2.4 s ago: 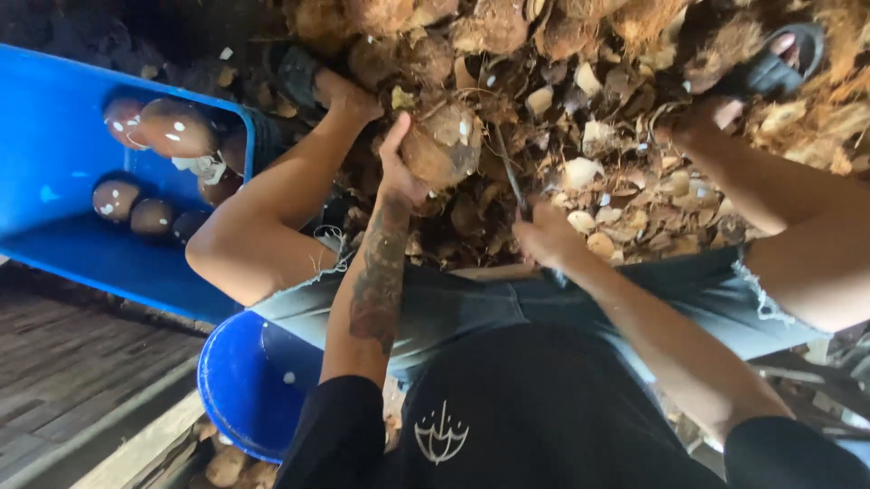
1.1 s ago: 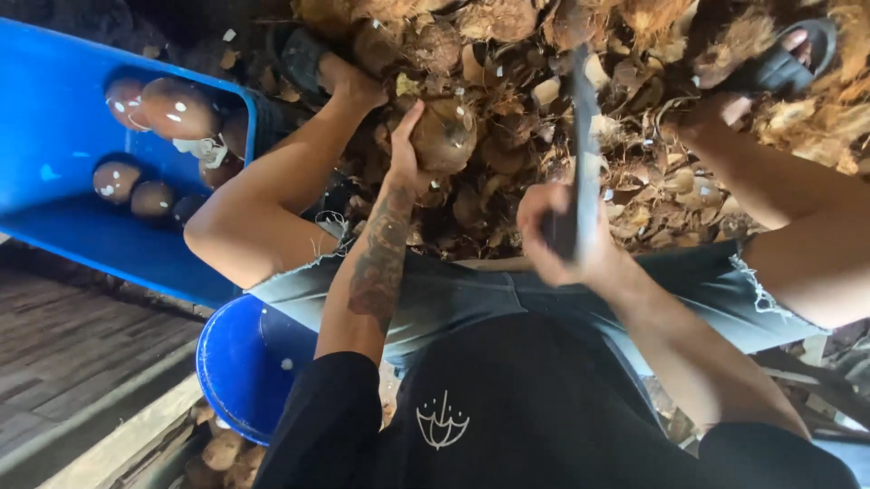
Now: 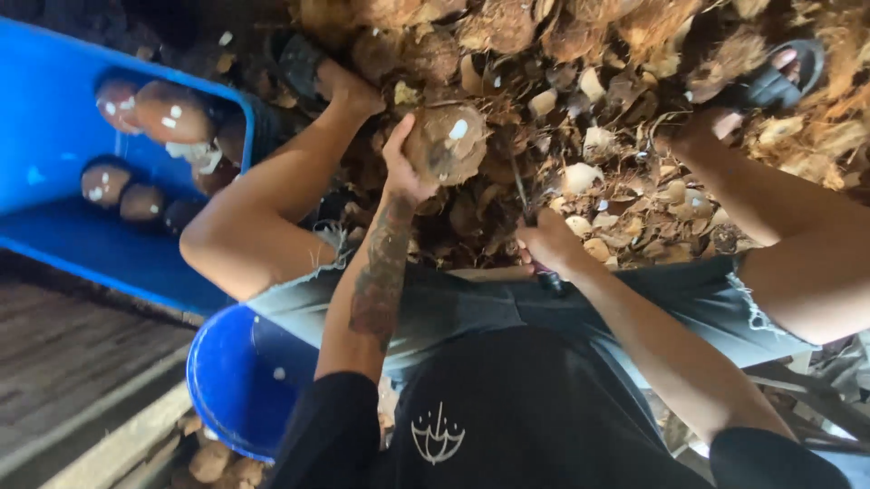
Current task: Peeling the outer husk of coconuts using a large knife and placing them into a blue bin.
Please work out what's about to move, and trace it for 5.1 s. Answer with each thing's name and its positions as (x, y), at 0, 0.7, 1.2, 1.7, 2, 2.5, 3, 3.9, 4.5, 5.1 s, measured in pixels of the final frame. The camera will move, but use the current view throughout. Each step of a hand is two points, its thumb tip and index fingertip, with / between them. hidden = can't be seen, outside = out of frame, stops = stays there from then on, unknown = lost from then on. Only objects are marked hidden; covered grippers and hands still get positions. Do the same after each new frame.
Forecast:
large curved knife: (523, 197) (547, 162) (523, 181) (493, 196) (516, 169) (531, 188) (531, 195) (570, 215) (527, 201) (519, 216)
left hand: (414, 106)/(443, 105) (405, 109)/(438, 110) (405, 115)/(440, 103) (426, 117)/(431, 108) (413, 116)/(437, 114) (403, 112)/(435, 110) (389, 111)/(431, 103) (438, 116)/(442, 118) (440, 120)/(453, 126) (447, 116)/(445, 100)
right hand: (518, 241)/(517, 249) (524, 243)/(526, 251) (520, 240)/(517, 240) (484, 239)/(492, 260) (515, 230)/(513, 231) (525, 233)/(520, 237) (520, 238)/(517, 239) (526, 231)/(520, 221) (521, 234)/(522, 226) (511, 245)/(510, 251)

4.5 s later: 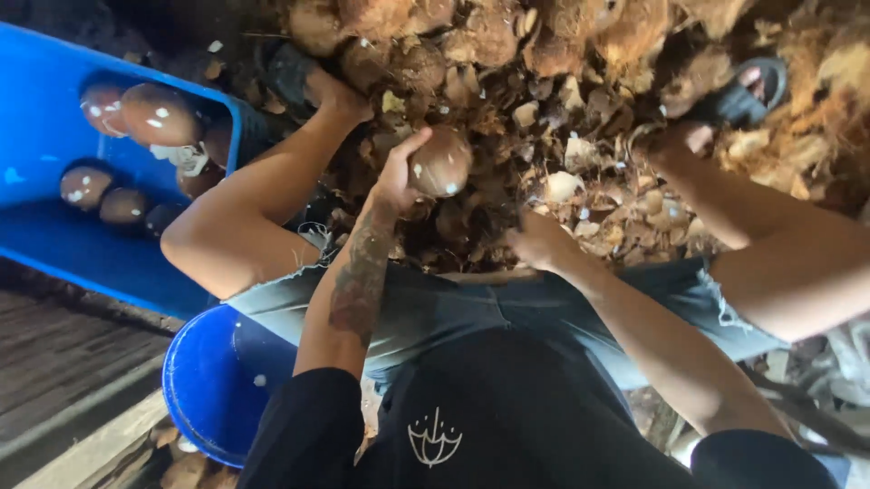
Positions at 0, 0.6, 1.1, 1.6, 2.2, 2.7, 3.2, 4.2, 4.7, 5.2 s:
brown coconut: (439, 162) (441, 151) (431, 150) (437, 155) (440, 151) (444, 158) (438, 155) (432, 162) (431, 146) (448, 155)
large curved knife: (517, 206) (509, 220) (477, 187) (633, 271) (470, 229) (522, 211) (488, 193) (527, 199) (503, 202) (517, 202)
left hand: (432, 127)/(446, 134) (439, 122)/(437, 108) (434, 133)/(428, 117) (412, 119)/(437, 131) (418, 118)/(441, 116) (424, 117)/(446, 129) (422, 124)/(439, 128) (406, 130)/(427, 127) (400, 116)/(430, 113) (436, 128)/(442, 130)
right hand: (512, 238)/(512, 231) (501, 248)/(500, 255) (501, 248)/(502, 263) (513, 257)/(515, 246) (462, 275)/(470, 280) (509, 243)/(510, 252) (497, 250)/(502, 245) (517, 244)/(512, 244) (507, 249)/(507, 254) (472, 225)/(472, 223)

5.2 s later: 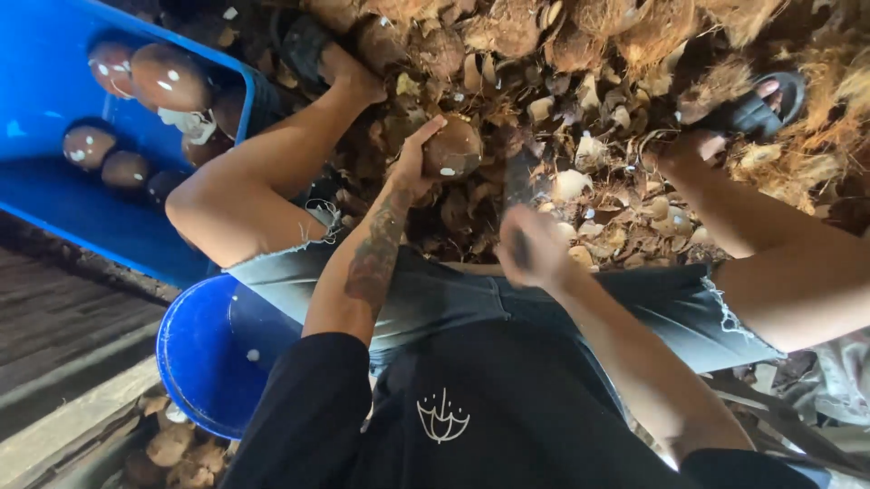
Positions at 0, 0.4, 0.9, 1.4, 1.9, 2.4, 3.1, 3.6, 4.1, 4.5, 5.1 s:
brown coconut: (450, 148) (439, 134) (443, 147) (436, 123) (431, 131) (431, 134) (434, 130) (424, 134) (432, 139) (424, 131) (421, 140)
large curved knife: (518, 197) (473, 190) (478, 209) (521, 204) (485, 185) (484, 171) (511, 198) (491, 211) (483, 190) (501, 190) (471, 197)
left hand: (440, 120)/(445, 124) (423, 125)/(439, 110) (445, 157)/(430, 112) (415, 92)/(430, 96) (417, 100)/(431, 102) (413, 102)/(429, 108) (405, 99)/(429, 96) (396, 91)/(421, 95) (417, 101)/(430, 111) (398, 97)/(421, 99) (424, 110)/(435, 104)
right hand: (472, 218)/(472, 215) (480, 254)/(481, 254) (483, 264)/(484, 262) (503, 235)/(503, 235) (495, 243)/(496, 225) (510, 221)/(496, 245) (497, 240)/(495, 242) (477, 238)/(483, 241) (487, 246)/(491, 229) (468, 260)/(478, 260) (489, 258)/(484, 251)

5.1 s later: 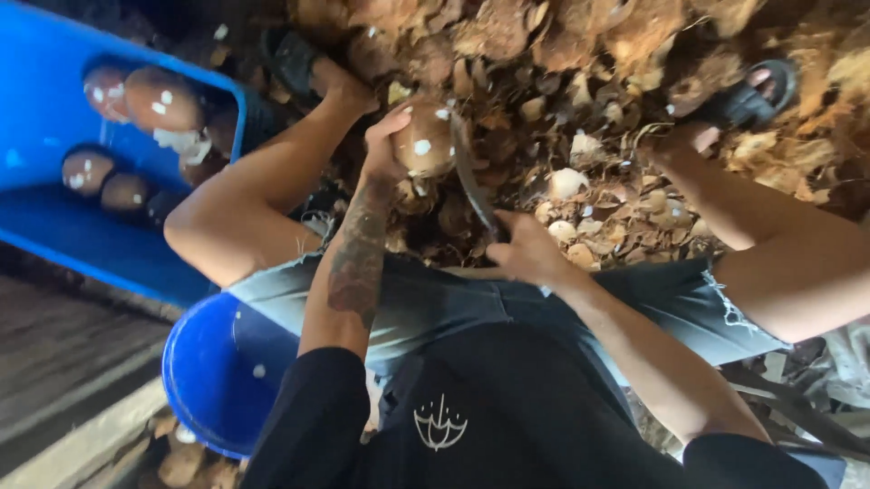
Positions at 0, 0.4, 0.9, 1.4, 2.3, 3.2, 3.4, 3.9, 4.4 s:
brown coconut: (424, 137) (426, 144) (458, 145) (438, 132) (426, 118) (434, 135) (440, 129) (445, 149) (447, 154)
large curved knife: (476, 194) (570, 274) (549, 154) (479, 185) (530, 183) (479, 183) (496, 162) (517, 179) (531, 185)
left hand: (426, 107)/(438, 100) (418, 109)/(417, 123) (423, 111)/(453, 117) (419, 101)/(435, 116) (391, 83)/(435, 91) (413, 99)/(435, 112) (413, 90)/(440, 110) (433, 141)/(446, 110) (444, 89)/(454, 108)
right hand: (495, 256)/(489, 249) (501, 271)/(503, 256) (510, 223)/(519, 218) (489, 230)/(493, 231) (521, 214)/(518, 219) (489, 229)/(489, 225) (502, 221)/(500, 215) (517, 223)/(515, 223) (525, 221)/(529, 232)

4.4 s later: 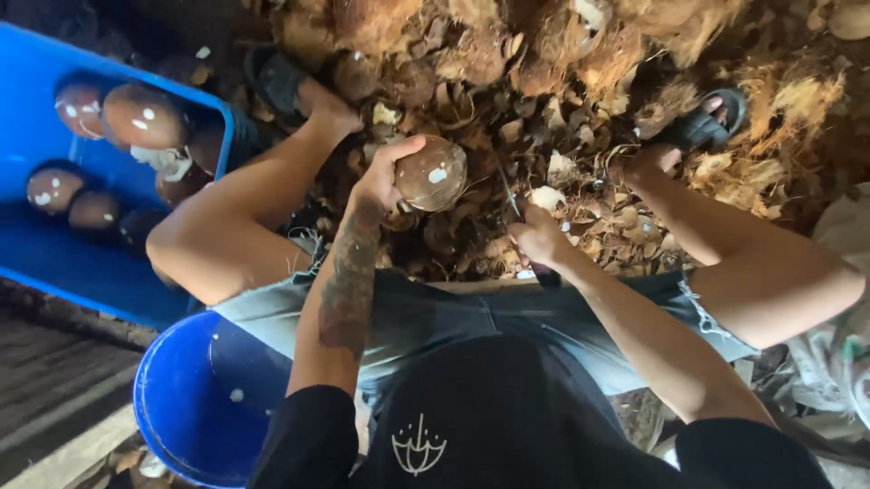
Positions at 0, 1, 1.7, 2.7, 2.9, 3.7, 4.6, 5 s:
brown coconut: (431, 173) (433, 171) (421, 159) (422, 164) (424, 161) (422, 164) (417, 148) (427, 169)
large curved knife: (513, 201) (499, 210) (465, 203) (456, 195) (501, 212) (560, 212) (490, 211) (504, 165)
left hand: (428, 111)/(436, 130) (425, 129)/(434, 137) (398, 125)/(419, 127) (410, 131)/(428, 141) (397, 122)/(421, 122) (406, 124)/(427, 135) (391, 121)/(416, 120) (398, 133)/(418, 134)
right hand: (508, 235)/(512, 245) (492, 243)/(497, 245) (478, 248)/(475, 248) (484, 242)/(479, 219) (491, 231)/(490, 231) (521, 225)/(510, 218) (472, 241)/(471, 220) (493, 227)/(490, 217)

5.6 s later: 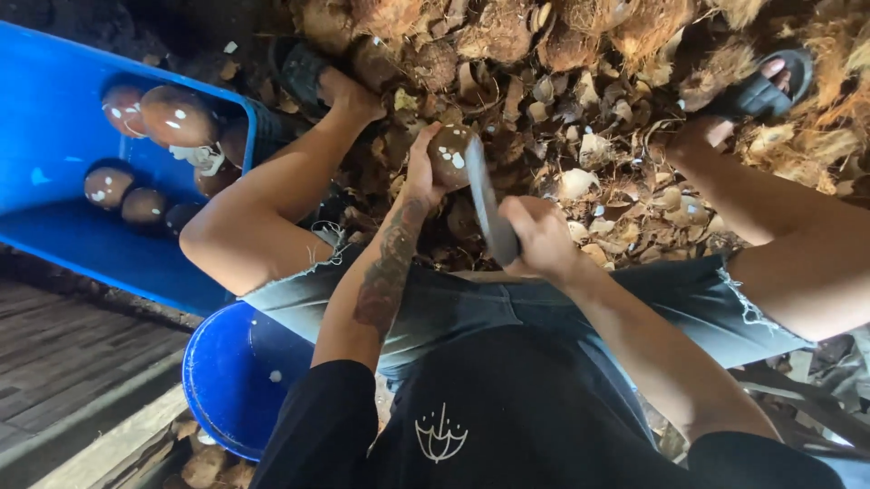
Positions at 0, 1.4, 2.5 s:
large curved knife: (487, 206) (480, 187) (551, 163)
right hand: (503, 241)/(496, 215) (515, 222)/(505, 203) (493, 158)/(504, 147)

